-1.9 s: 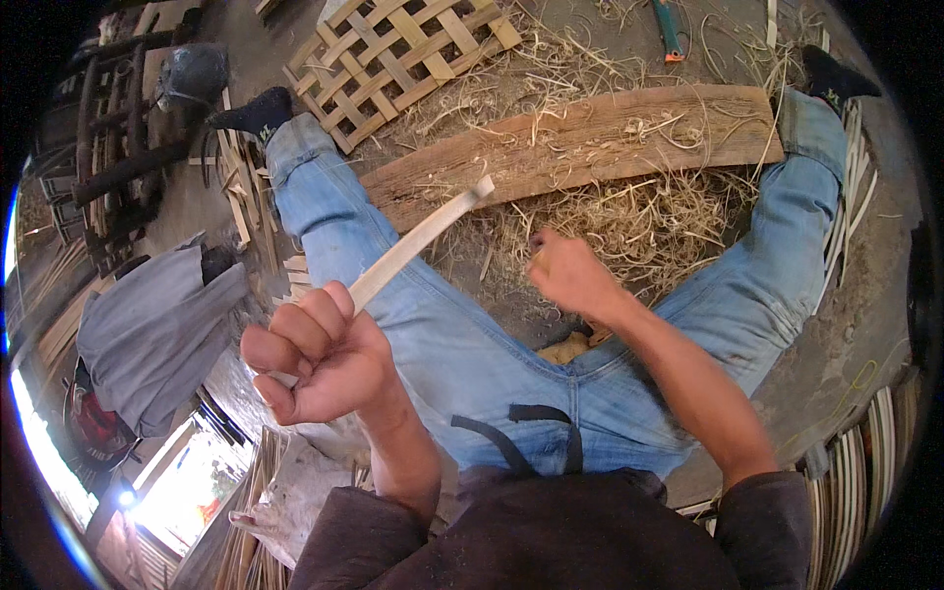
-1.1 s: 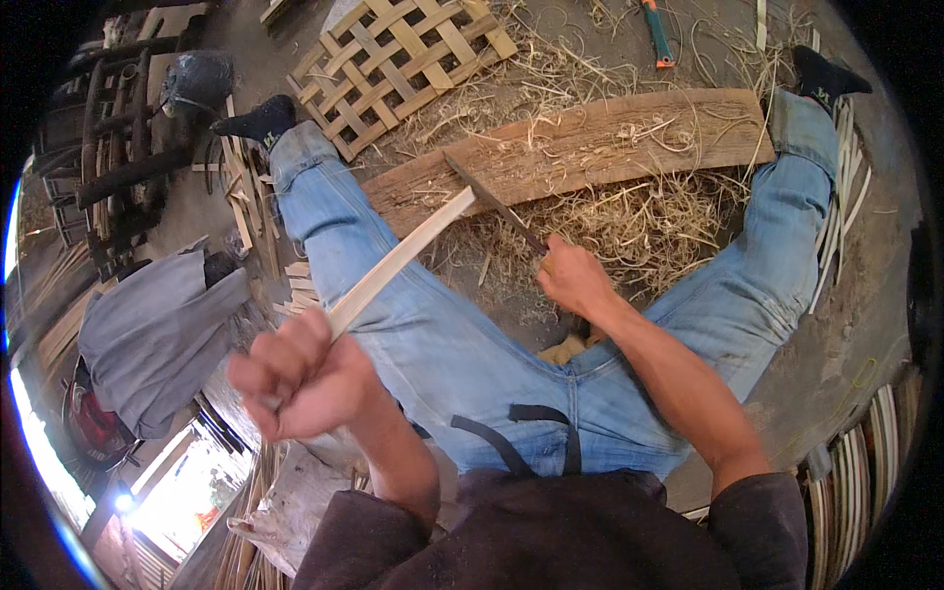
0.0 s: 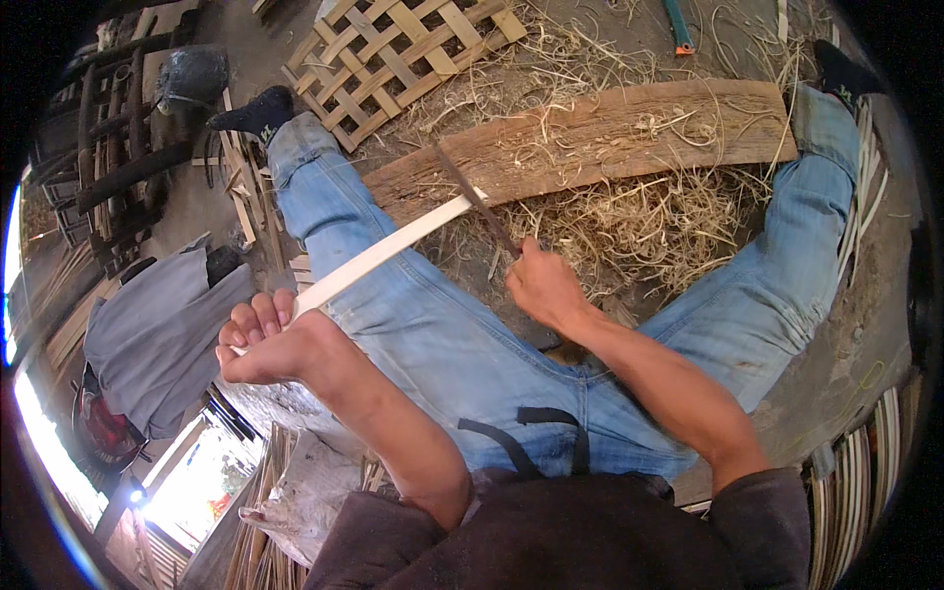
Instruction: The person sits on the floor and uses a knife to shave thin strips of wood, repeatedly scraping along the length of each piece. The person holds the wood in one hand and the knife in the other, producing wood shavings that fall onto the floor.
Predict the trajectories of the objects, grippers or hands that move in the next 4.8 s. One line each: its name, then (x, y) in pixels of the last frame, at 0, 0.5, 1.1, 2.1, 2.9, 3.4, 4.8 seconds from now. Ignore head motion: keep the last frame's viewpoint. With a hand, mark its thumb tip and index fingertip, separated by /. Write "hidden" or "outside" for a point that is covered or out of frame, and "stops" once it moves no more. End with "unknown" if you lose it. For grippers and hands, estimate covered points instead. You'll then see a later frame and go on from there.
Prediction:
long knife with wooden handle: (506, 240) (512, 240) (533, 240) (431, 361) (462, 332) (493, 278) (546, 222)
pale thin wood strip: (369, 260) (364, 267) (367, 294) (406, 279) (383, 285) (390, 274) (394, 257)
left hand: (214, 342)/(241, 344) (220, 338)/(245, 341) (251, 358)/(279, 332) (336, 353)/(335, 357) (304, 375)/(293, 344) (305, 376)/(293, 343) (290, 353)/(287, 344)
right hand: (508, 277)/(521, 261) (522, 270)/(537, 258) (543, 284)/(560, 259) (469, 406)/(479, 369) (479, 390)/(486, 348) (495, 336)/(506, 299) (561, 265)/(577, 244)

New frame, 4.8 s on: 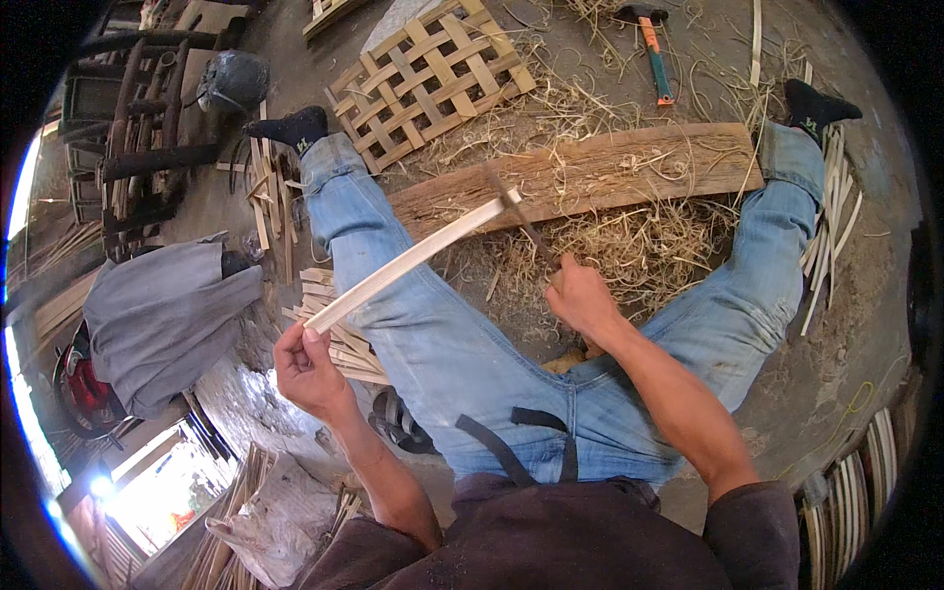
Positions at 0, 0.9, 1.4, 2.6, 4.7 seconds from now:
long knife with wooden handle: (543, 249) (519, 260) (536, 265) (512, 258) (496, 266)
pale thin wood strip: (411, 258) (388, 271) (383, 248) (381, 259) (395, 264)
left hand: (304, 330)/(301, 323) (232, 405)/(281, 375) (271, 297)/(295, 260) (262, 301)/(277, 296) (278, 336)/(308, 316)
right hand: (553, 287)/(568, 270) (535, 292)/(546, 272) (537, 296)/(550, 278) (527, 292)/(536, 274) (510, 306)/(518, 289)

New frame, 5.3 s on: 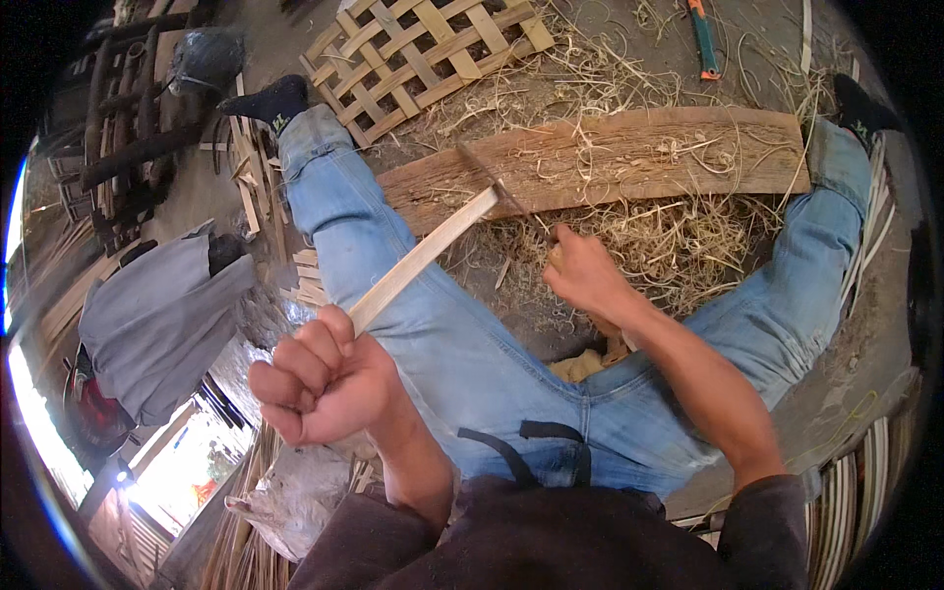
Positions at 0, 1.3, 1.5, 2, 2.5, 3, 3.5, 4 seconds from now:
long knife with wooden handle: (546, 229) (626, 314) (563, 371) (727, 218) (625, 254) (585, 286) (592, 348) (559, 301)
pale thin wood strip: (407, 268) (573, 277) (569, 274) (542, 309) (551, 280) (539, 267) (545, 308) (515, 275)
left hand: (254, 410)/(303, 396) (510, 391)/(536, 382) (511, 392)/(520, 374) (488, 415)/(521, 403) (494, 403)/(524, 391) (494, 394)/(520, 393) (485, 406)/(505, 415) (477, 350)/(495, 364)
right hand: (545, 277)/(548, 253) (601, 341)/(622, 313) (620, 391)/(633, 373) (680, 263)/(694, 248) (596, 288)/(629, 263) (603, 352)/(624, 337) (629, 374)/(639, 360) (582, 345)/(597, 329)

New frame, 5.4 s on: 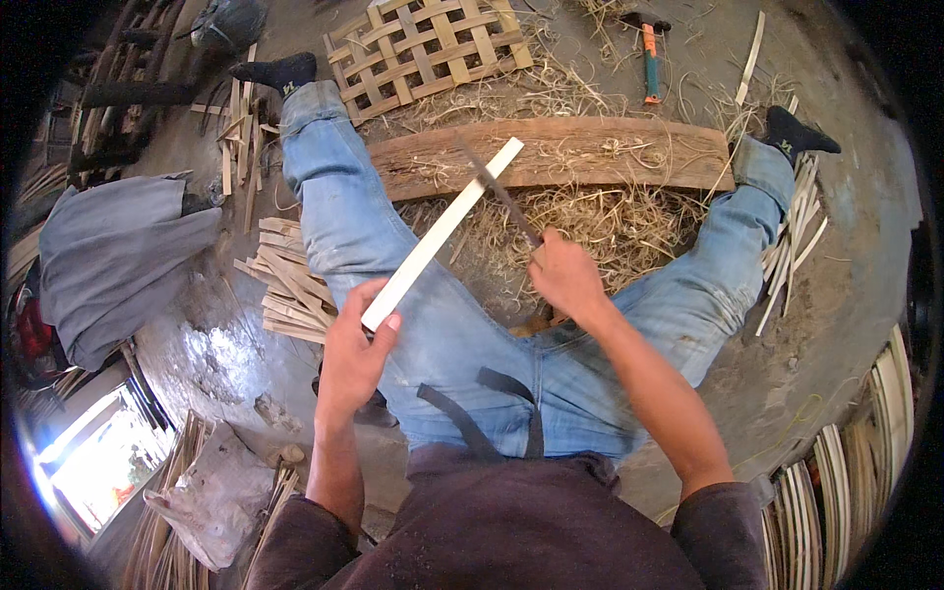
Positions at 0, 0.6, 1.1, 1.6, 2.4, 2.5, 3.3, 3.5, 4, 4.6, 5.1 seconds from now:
long knife with wooden handle: (527, 230) (437, 271) (488, 224) (495, 209) (522, 213) (532, 208) (454, 272) (506, 215) (527, 185) (508, 206) (553, 213)
pale thin wood strip: (441, 232) (410, 205) (409, 209) (404, 211) (412, 210) (412, 218) (409, 226) (412, 225) (405, 224) (415, 222) (400, 224)
left hand: (387, 307)/(391, 302) (331, 271)/(340, 283) (338, 279)/(344, 294) (330, 284)/(339, 299) (335, 288)/(338, 290) (339, 288)/(342, 282) (337, 299)/(335, 288) (338, 293)/(337, 283) (331, 291)/(335, 282) (380, 274)/(378, 249) (356, 294)/(385, 298)
right hand: (538, 264)/(553, 251) (468, 293)/(479, 282) (503, 264)/(509, 250) (522, 229)/(528, 222) (538, 240)/(551, 226) (538, 243)/(552, 231) (494, 292)/(502, 277) (526, 249)/(533, 235) (541, 220)/(547, 206) (522, 244)/(533, 231) (536, 221)/(547, 214)

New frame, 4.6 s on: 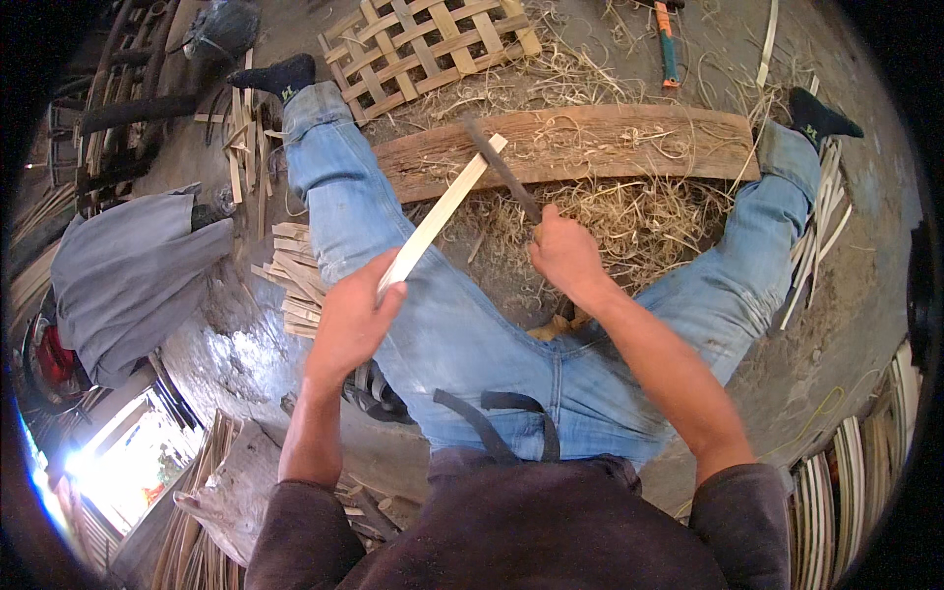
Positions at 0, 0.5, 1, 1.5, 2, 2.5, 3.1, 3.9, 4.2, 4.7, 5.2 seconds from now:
long knife with wooden handle: (527, 202) (578, 214) (648, 56) (599, 181) (506, 230) (500, 213) (548, 205) (534, 193) (415, 265) (498, 195) (542, 190)
pale thin wood strip: (429, 229) (413, 232) (515, 144) (459, 125) (428, 167) (402, 166) (388, 184) (396, 189) (394, 180) (392, 183) (384, 190)
left hand: (395, 284)/(393, 257) (371, 308)/(402, 307) (453, 185)/(447, 145) (390, 110)/(365, 100) (359, 181)/(334, 173) (336, 203)/(313, 201) (321, 222)/(283, 200) (332, 223)/(307, 219) (316, 215)/(300, 222) (308, 217)/(295, 232) (308, 218)/(297, 233)
right hand: (543, 242)/(553, 228) (555, 218)/(568, 210) (522, 129)/(548, 109) (550, 208)/(576, 183) (495, 286)/(510, 255) (515, 262)/(525, 238) (546, 247)/(559, 232) (515, 241)/(530, 229) (456, 298)/(471, 274) (513, 243)/(522, 225) (548, 228)/(559, 216)

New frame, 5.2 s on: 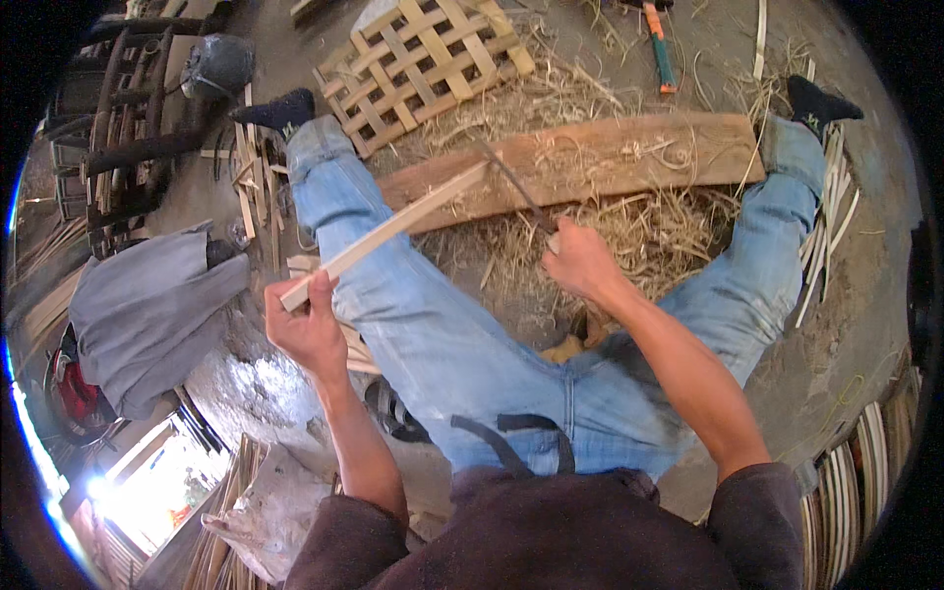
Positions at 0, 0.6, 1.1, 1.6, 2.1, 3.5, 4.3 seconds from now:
long knife with wooden handle: (541, 217) (516, 240) (518, 236) (560, 226) (532, 296) (532, 296) (490, 310)
pale thin wood strip: (386, 230) (398, 240) (391, 233) (399, 269) (556, 198) hidden hidden
left hand: (315, 265)/(306, 278) (326, 291)/(318, 293) (309, 284)/(320, 308) (321, 339)/(329, 343) (448, 329)/(468, 328) (575, 344)/(582, 333) (336, 305)/(335, 303)
right hand: (553, 248)/(564, 234) (525, 274)/(534, 258) (536, 264)/(542, 246) (575, 249)/(584, 232) (552, 251)/(532, 238) (798, 232)/(801, 239) (615, 275)/(622, 241)

